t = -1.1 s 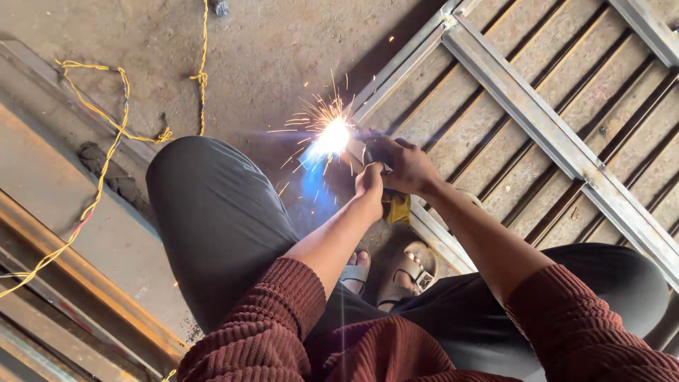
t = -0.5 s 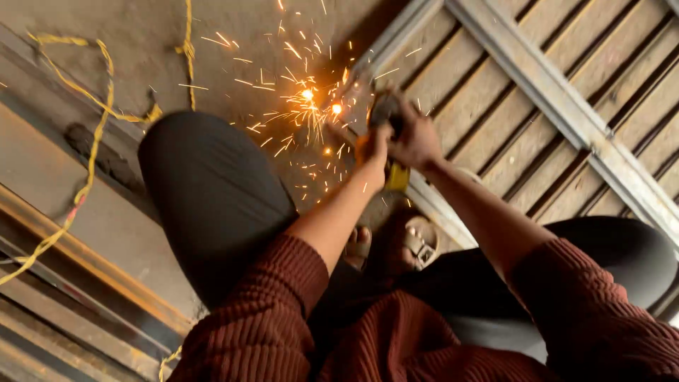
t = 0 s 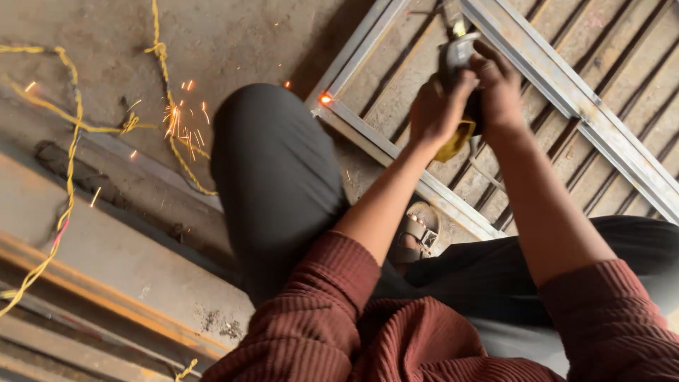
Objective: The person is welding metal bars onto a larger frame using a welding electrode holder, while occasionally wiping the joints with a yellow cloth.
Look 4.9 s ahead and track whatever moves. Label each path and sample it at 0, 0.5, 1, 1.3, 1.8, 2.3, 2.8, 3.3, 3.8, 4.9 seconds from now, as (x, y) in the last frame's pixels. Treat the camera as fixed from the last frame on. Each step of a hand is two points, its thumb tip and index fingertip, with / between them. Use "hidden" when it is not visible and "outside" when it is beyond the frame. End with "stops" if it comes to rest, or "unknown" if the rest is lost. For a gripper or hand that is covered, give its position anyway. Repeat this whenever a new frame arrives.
welding electrode holder: (459, 62) (515, 50) (485, 39) (497, 11) (491, 8) (482, 18) (484, 17) (482, 21) (483, 17) (480, 25)
yellow cloth: (454, 141) (530, 131) (483, 122) (468, 80) (465, 81) (459, 88) (463, 87) (463, 87) (463, 87) (455, 90)
left hand: (462, 75)/(450, 76) (523, 66)/(508, 75) (492, 71)/(479, 62) (498, 44)/(492, 34) (478, 30)/(473, 37) (467, 41)/(464, 52) (474, 39)/(470, 46) (473, 40)/(470, 46) (472, 42)/(468, 43) (464, 44)/(463, 56)
right hand: (466, 70)/(475, 42) (528, 74)/(521, 71) (491, 74)/(491, 60) (488, 54)/(516, 18) (486, 49)/(516, 8) (484, 54)/(507, 12) (483, 57)/(510, 16) (482, 54)/(509, 18) (481, 55)/(508, 17) (483, 62)/(510, 16)

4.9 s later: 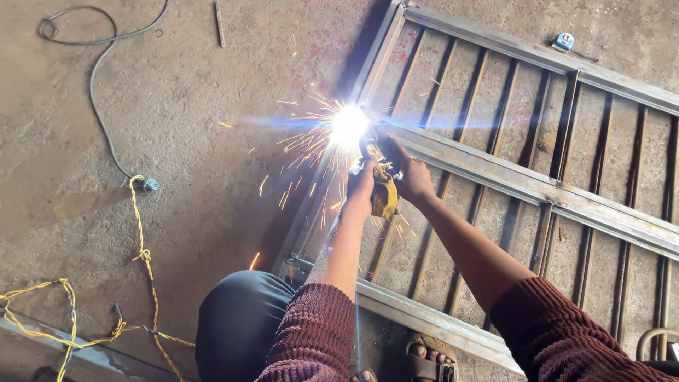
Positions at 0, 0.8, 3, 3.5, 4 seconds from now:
welding electrode holder: (378, 144) (381, 148) hidden hidden outside
yellow cloth: (385, 193) (386, 193) outside (590, 293) (470, 276)
left hand: (374, 159)/(381, 165) (377, 154)/(380, 158) outside (625, 261)/(617, 250) (474, 306)/(493, 282)

